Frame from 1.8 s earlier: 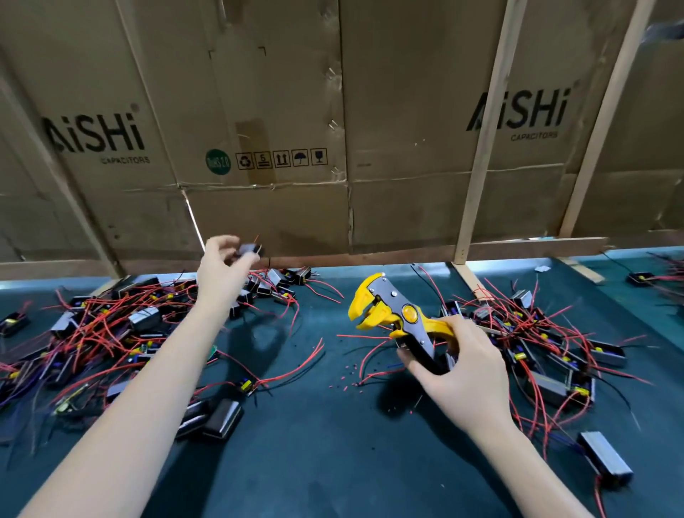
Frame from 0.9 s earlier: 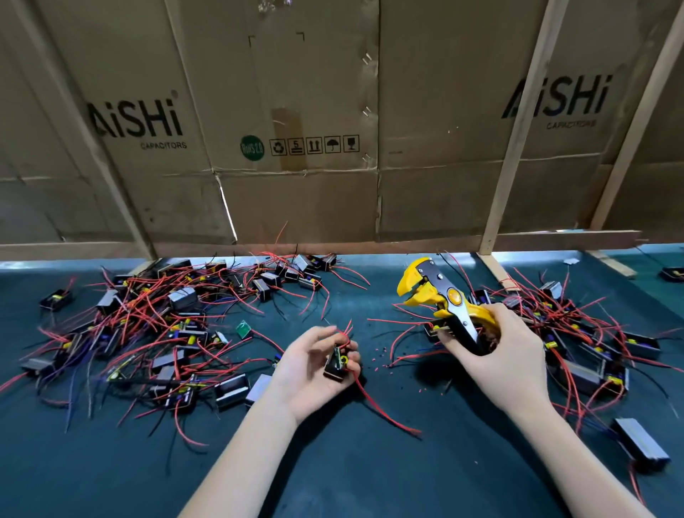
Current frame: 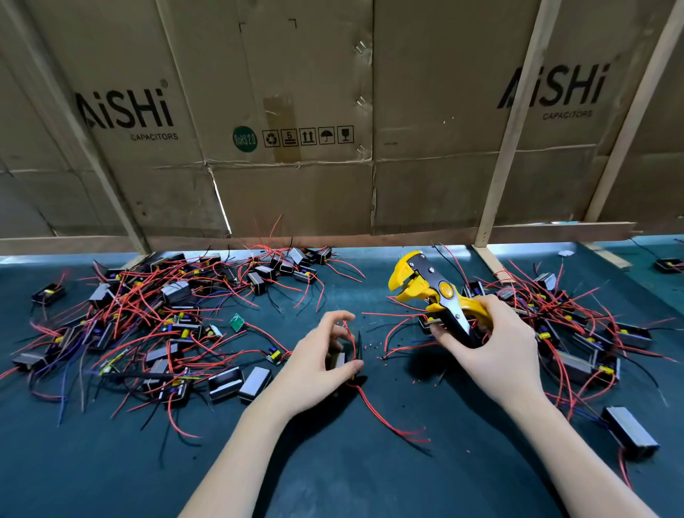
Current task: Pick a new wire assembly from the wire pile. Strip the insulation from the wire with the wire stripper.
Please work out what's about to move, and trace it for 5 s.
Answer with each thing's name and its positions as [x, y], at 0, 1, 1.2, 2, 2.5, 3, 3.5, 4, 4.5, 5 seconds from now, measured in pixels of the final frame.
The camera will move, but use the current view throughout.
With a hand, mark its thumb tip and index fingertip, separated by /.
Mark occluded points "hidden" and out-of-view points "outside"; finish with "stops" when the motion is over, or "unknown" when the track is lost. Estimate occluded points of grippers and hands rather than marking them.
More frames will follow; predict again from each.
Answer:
yellow and black wire stripper: [441, 293] [441, 295] [436, 294] [431, 301] [428, 308] [427, 312] [405, 322] [404, 320] [404, 321] [427, 306]
black module with long red wires: [338, 363] [327, 360] [326, 359] [331, 370] [336, 398] [346, 398] [338, 399] [340, 399] [341, 398] [328, 406]
left hand: [363, 365]/[358, 325] [327, 359]/[317, 356] [323, 354]/[318, 357] [356, 342]/[356, 334] [365, 358]/[363, 358] [348, 345]/[352, 348] [353, 342]/[354, 347] [353, 339]/[352, 345] [354, 338]/[352, 345] [348, 346]/[350, 350]
right hand: [434, 328]/[460, 316] [433, 331]/[459, 315] [428, 330]/[455, 312] [436, 335]/[465, 312] [443, 345]/[474, 316] [444, 349]/[474, 318] [421, 356]/[450, 325] [423, 352]/[454, 331] [418, 354]/[451, 338] [429, 338]/[465, 344]

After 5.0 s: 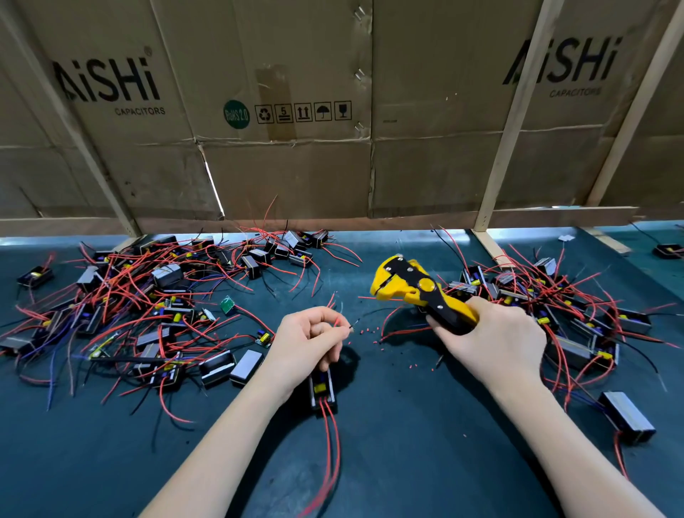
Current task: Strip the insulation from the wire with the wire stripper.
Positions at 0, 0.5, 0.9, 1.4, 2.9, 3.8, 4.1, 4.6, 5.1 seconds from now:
yellow and black wire stripper: [424, 288] [422, 288] [428, 286] [424, 289] [422, 294] [411, 301] [411, 302] [399, 310] [398, 306]
black module with long red wires: [322, 388] [299, 396] [301, 394] [299, 394] [298, 394] [297, 390] [302, 386] [329, 389] [338, 389]
left hand: [343, 329]/[345, 332] [346, 341]/[345, 348] [354, 346]/[348, 353] [355, 345]/[347, 351] [330, 332]/[340, 331] [323, 340]/[333, 332] [333, 336]/[335, 346] [348, 329]/[350, 338] [348, 323]/[349, 336]
right hand: [426, 320]/[462, 326] [426, 318]/[458, 308] [427, 319]/[469, 317] [425, 319]/[461, 314] [426, 325]/[456, 310] [422, 335]/[455, 316] [422, 333]/[454, 315] [412, 339]/[445, 316] [416, 338]/[446, 316]

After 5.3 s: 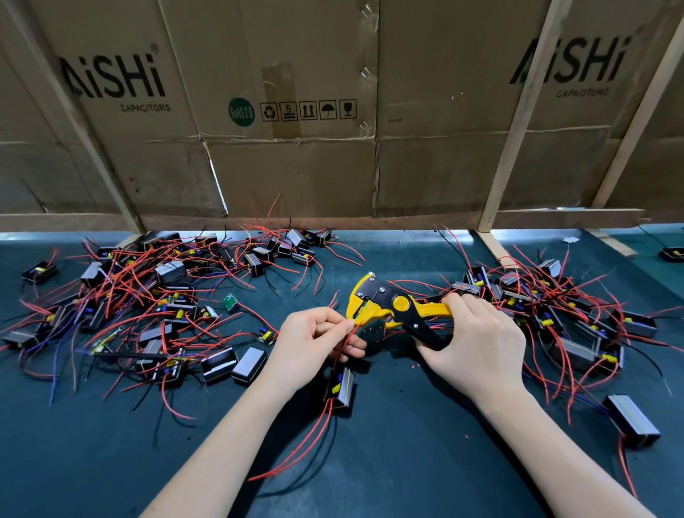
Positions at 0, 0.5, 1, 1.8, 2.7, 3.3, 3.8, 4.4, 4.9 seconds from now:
yellow and black wire stripper: [400, 307] [398, 308] [399, 310] [426, 293] [431, 291] [406, 306] [408, 308] [399, 306] [398, 306]
black module with long red wires: [341, 389] [340, 388] [338, 387] [303, 392] [300, 391] [299, 394] [311, 389] [323, 382] [330, 382]
left hand: [349, 324]/[351, 337] [350, 327]/[350, 339] [350, 328]/[351, 339] [338, 331]/[340, 340] [344, 333]/[348, 339] [330, 332]/[335, 342] [332, 337]/[336, 343] [343, 328]/[344, 335] [345, 324]/[344, 335]
right hand: [417, 340]/[450, 321] [415, 339]/[449, 318] [414, 341]/[450, 324] [431, 321]/[466, 314] [434, 320]/[464, 302] [422, 334]/[457, 303] [419, 336]/[456, 311] [410, 335]/[448, 314] [410, 337]/[446, 321]

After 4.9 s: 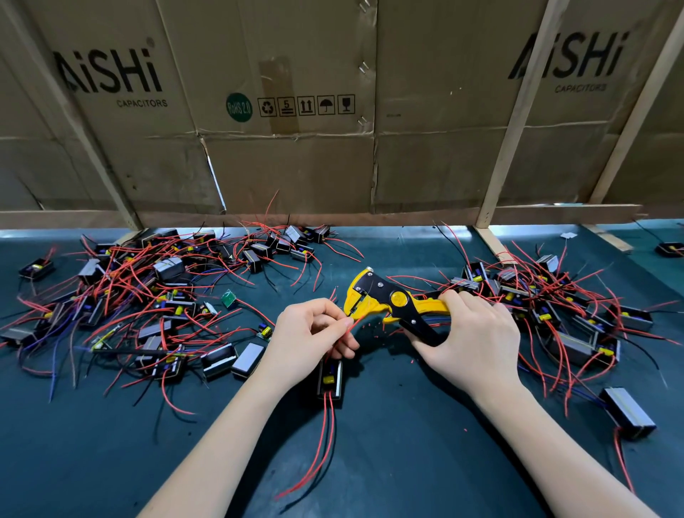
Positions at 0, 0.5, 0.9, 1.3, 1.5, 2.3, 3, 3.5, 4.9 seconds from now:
yellow and black wire stripper: [398, 302] [397, 305] [411, 296] [441, 279] [444, 274] [467, 266] [462, 269] [468, 267] [496, 254]
black module with long red wires: [330, 378] [330, 383] [315, 389] [303, 395] [301, 389] [299, 383] [292, 385] [305, 390] hidden
left hand: [345, 321]/[344, 331] [346, 327]/[343, 338] [345, 336]/[345, 342] [337, 327]/[341, 336] [331, 320]/[337, 328] [337, 321]/[344, 331] [333, 315]/[345, 315] [318, 322]/[340, 339] [334, 264]/[308, 253]
right hand: [409, 333]/[446, 317] [405, 338]/[442, 330] [419, 325]/[455, 327] [436, 307]/[471, 316] [440, 303]/[476, 313] [457, 296]/[493, 305] [452, 298]/[490, 310] [456, 295]/[494, 302] [482, 278]/[531, 267]

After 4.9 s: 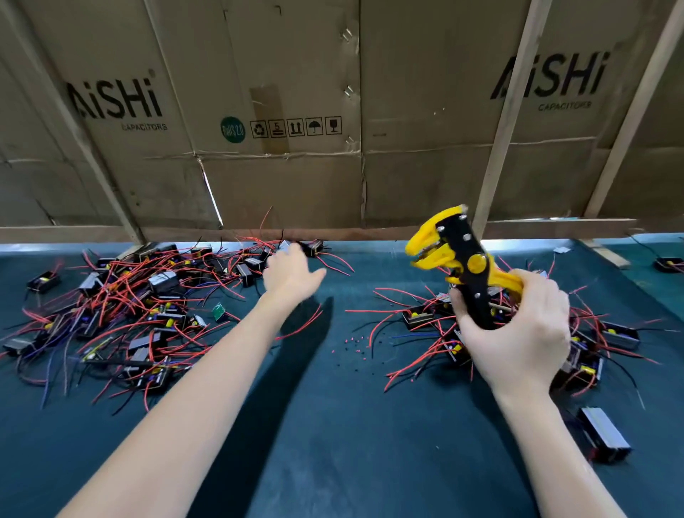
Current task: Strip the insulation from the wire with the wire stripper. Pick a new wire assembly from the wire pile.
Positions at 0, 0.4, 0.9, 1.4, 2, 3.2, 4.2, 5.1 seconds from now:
yellow and black wire stripper: [470, 266] [441, 271] [420, 283] [415, 290] [405, 305] [389, 306] [422, 290] [424, 288]
black module with short red wires: hidden [336, 258] [310, 411] [322, 401] [314, 366] [322, 364] [303, 385] [281, 381]
left hand: [322, 275]/[298, 264] [312, 255]/[319, 257] [303, 398]/[311, 381] [347, 348]/[342, 352] [329, 330]/[329, 324] [333, 326]/[322, 320] [340, 336]/[338, 337] [326, 331]/[327, 338]
right hand: [456, 289]/[505, 279] [441, 294]/[484, 278] [423, 312]/[463, 292] [422, 322]/[462, 297] [417, 337]/[450, 310] [403, 336]/[433, 315] [420, 318]/[457, 319] [420, 317]/[459, 302]

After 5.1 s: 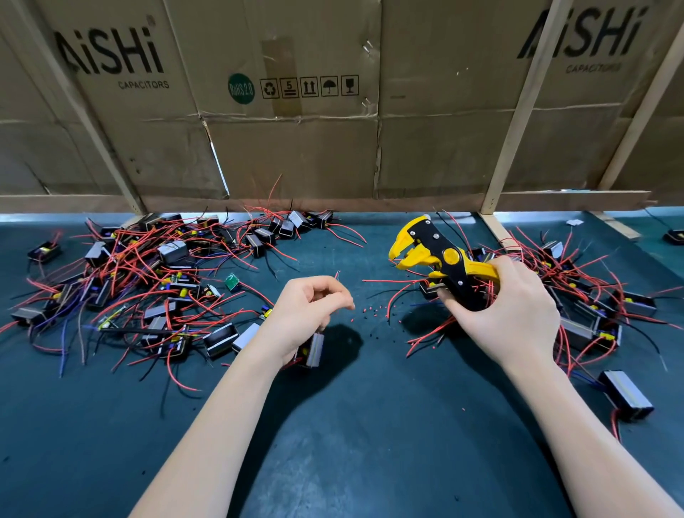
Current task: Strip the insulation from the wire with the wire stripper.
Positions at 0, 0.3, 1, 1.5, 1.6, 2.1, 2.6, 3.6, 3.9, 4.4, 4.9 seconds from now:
yellow and black wire stripper: [447, 260] [446, 259] [443, 263] [438, 265] [437, 267] [412, 281] [406, 285] stops
black module with short red wires: [311, 350] [298, 354] [301, 364] [305, 359] [309, 358] [326, 350] [353, 347] [353, 348] stops
left hand: [348, 303]/[351, 309] [354, 308]/[353, 315] [351, 315]/[356, 321] [357, 314]/[355, 302] [347, 325]/[340, 309] [340, 317]/[340, 319] [351, 304]/[350, 310] [354, 309]/[352, 310] [355, 310]/[353, 311] [357, 314]/[356, 318] [355, 313]/[357, 316]
right hand: [444, 288]/[482, 274] [442, 288]/[480, 274] [438, 292]/[478, 279] [438, 294]/[476, 278] [437, 296]/[475, 279] [423, 313]/[459, 281] [417, 317]/[448, 288] [419, 314]/[450, 290] stops

